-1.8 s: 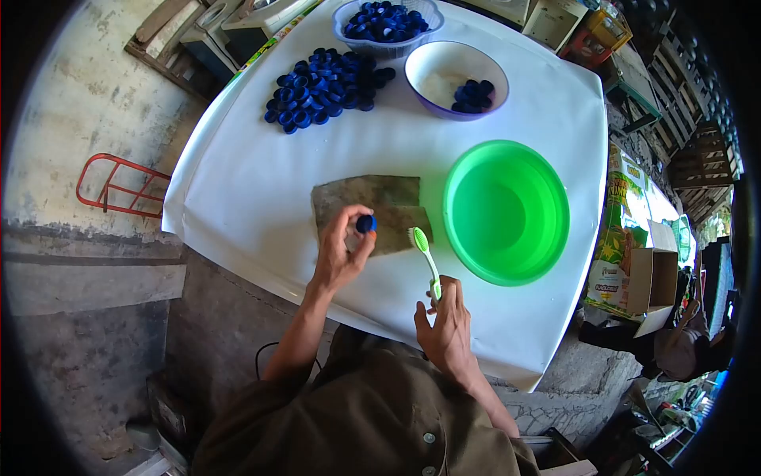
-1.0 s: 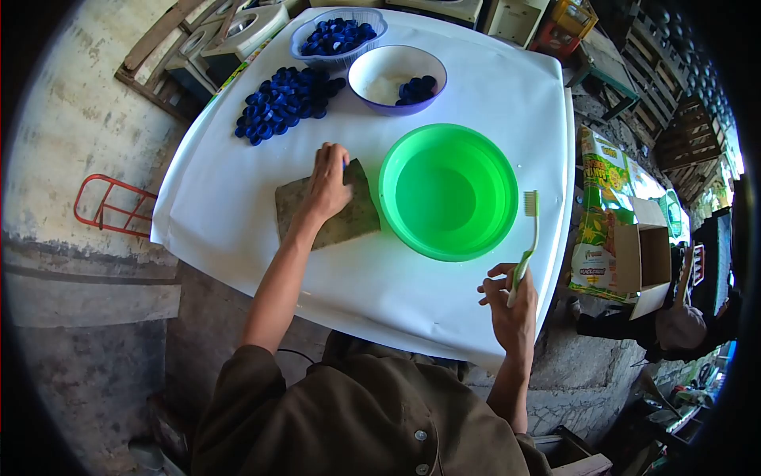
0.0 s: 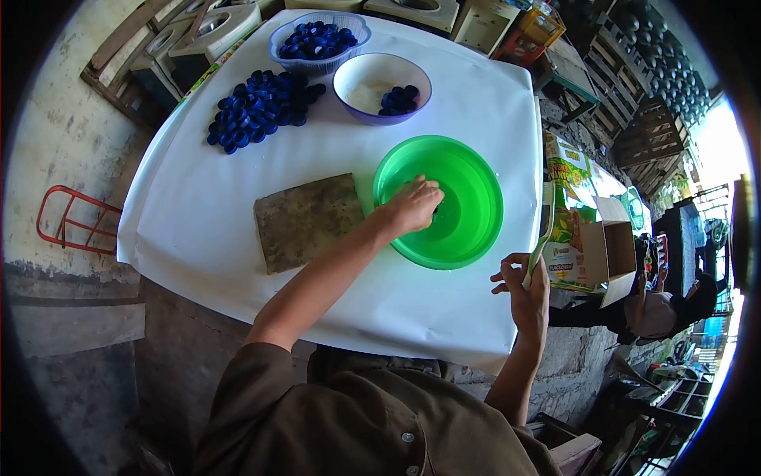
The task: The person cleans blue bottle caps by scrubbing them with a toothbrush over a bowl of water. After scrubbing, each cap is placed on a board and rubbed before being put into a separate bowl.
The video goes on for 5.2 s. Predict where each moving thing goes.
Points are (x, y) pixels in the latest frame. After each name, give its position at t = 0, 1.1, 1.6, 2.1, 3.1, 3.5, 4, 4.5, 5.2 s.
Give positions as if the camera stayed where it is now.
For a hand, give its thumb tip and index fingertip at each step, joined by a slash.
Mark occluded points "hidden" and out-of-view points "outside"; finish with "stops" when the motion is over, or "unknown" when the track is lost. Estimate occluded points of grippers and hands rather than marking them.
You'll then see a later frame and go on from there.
blue bottle cap: (435, 209) (438, 210) (447, 197) (425, 183) (424, 177) (422, 176) (423, 162) (435, 170) (437, 169)
green and white toothbrush: (545, 238) (538, 220) (526, 219) (465, 208) (435, 196) (443, 191) (471, 195) (463, 205) (464, 207)
left hand: (420, 211)/(431, 199) (427, 221)/(441, 203) (441, 207)/(453, 181) (422, 193)/(431, 171) (426, 189)/(426, 165) (424, 187)/(426, 162) (423, 169)/(424, 161) (430, 161)/(438, 171) (434, 171)/(441, 166)
right hand: (504, 265)/(510, 262) (502, 248)/(503, 245) (501, 248)/(507, 258) (477, 234)/(480, 215) (439, 214)/(444, 208) (443, 208)/(449, 198) (473, 220)/(478, 207) (466, 228)/(468, 212) (467, 232)/(470, 218)

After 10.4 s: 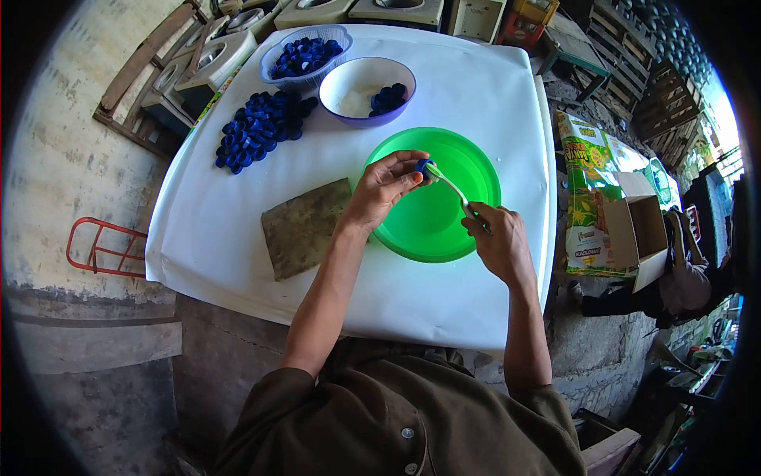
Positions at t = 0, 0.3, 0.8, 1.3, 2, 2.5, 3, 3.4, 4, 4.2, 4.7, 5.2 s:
blue bottle cap: (423, 168) (423, 165) (418, 164) (421, 168) (424, 174) (425, 168) (420, 173) (416, 174) (413, 172) (411, 172) (407, 165) (410, 166)
green and white toothbrush: (461, 198) (461, 199) (475, 203) (480, 200) (470, 197) (457, 200) (454, 200) (452, 200) (457, 196) (453, 199) (453, 189) (454, 189)
left hand: (417, 176)/(425, 157) (417, 177)/(422, 153) (419, 180)/(417, 152) (425, 183)/(422, 157) (424, 186)/(426, 163) (425, 186)/(427, 163) (422, 185)/(417, 160) (420, 184)/(413, 159) (421, 183)/(415, 159) (420, 185)/(414, 159) (411, 176)/(409, 152) (412, 175)/(412, 152)
right hand: (467, 222)/(469, 209) (463, 224)/(464, 218) (477, 231)/(476, 226) (481, 226)/(482, 218) (475, 216)/(477, 199) (463, 220)/(465, 200) unknown

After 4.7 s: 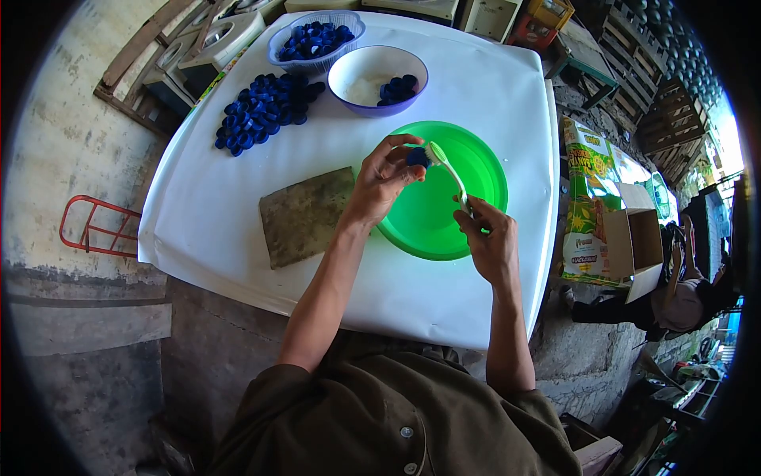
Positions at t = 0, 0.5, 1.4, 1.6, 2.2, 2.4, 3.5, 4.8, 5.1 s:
blue bottle cap: (417, 158) (420, 160) (420, 161) (423, 161) (420, 160) (424, 161) (421, 164) (434, 174) (432, 194)
green and white toothbrush: (461, 187) (463, 187) (461, 194) (464, 190) (460, 194) (465, 191) (461, 197) (484, 189) (473, 187)
left hand: (421, 171)/(420, 145) (421, 170)/(423, 146) (419, 173)/(422, 147) (419, 173)/(426, 146) (417, 170)/(424, 146) (414, 168)/(424, 149) (417, 167)/(420, 149) (437, 185)/(437, 166) (430, 204)/(439, 195)
right hand: (456, 217)/(460, 200) (456, 216)/(460, 201) (455, 219)/(461, 204) (456, 219)/(462, 202) (457, 220)/(461, 203) (458, 218)/(464, 202) (456, 223)/(461, 206) (484, 211)/(488, 198) (483, 205)/(484, 199)

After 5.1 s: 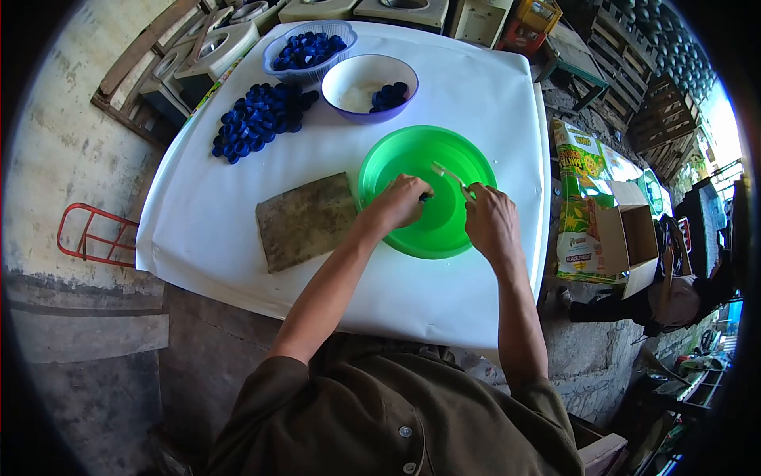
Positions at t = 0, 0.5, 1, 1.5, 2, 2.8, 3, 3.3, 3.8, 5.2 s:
blue bottle cap: (424, 196) (426, 170) (414, 154) (418, 163) (420, 162) (422, 186) (434, 157) (427, 191) (427, 188) (317, 228)
green and white toothbrush: (464, 188) (455, 191) (458, 184) (444, 186) (457, 184) (471, 190) (484, 176) (474, 192) (492, 180) (461, 187)
left hand: (423, 206)/(431, 197) (426, 174)/(433, 164) (409, 148)/(419, 143) (409, 146)/(417, 145) (419, 159)/(411, 140) (427, 190)/(424, 169) (448, 168)/(438, 151) (435, 196)/(427, 185) (435, 185)/(429, 169) (323, 232)/(318, 219)
right hand: (474, 204)/(475, 199) (463, 204)/(467, 203) (465, 212)/(468, 201) (445, 213)/(451, 198) (455, 211)/(459, 198) (477, 211)/(481, 202) (489, 200)/(494, 192) (479, 214)/(482, 206) (495, 205)/(502, 197) (465, 214)/(472, 202)

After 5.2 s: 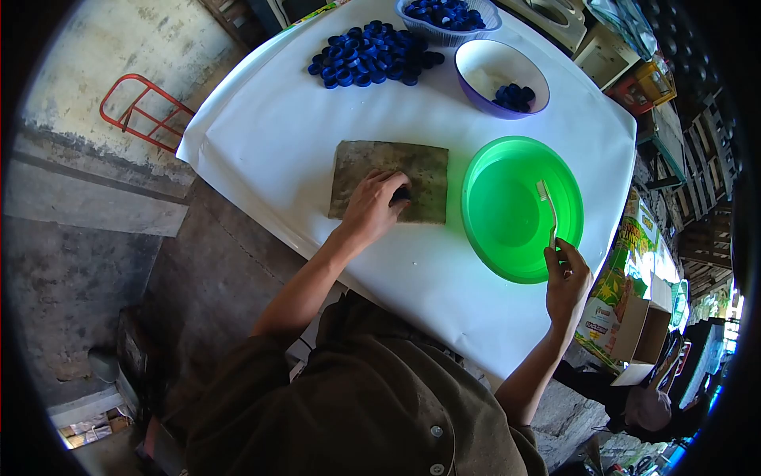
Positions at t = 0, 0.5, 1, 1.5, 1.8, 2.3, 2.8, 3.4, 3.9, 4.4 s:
blue bottle cap: (401, 194) (382, 179) (374, 177) (368, 166) (383, 162) (391, 208) (383, 168) (395, 199) (403, 211) (375, 186)
left hand: (404, 201)/(407, 186) (388, 188)/(387, 168) (379, 182)/(379, 163) (371, 165)/(373, 144) (382, 169)/(376, 142) (395, 207)/(401, 190) (382, 159)/(382, 150) (399, 208)/(402, 198) (408, 214)/(408, 203) (378, 191)/(376, 171)

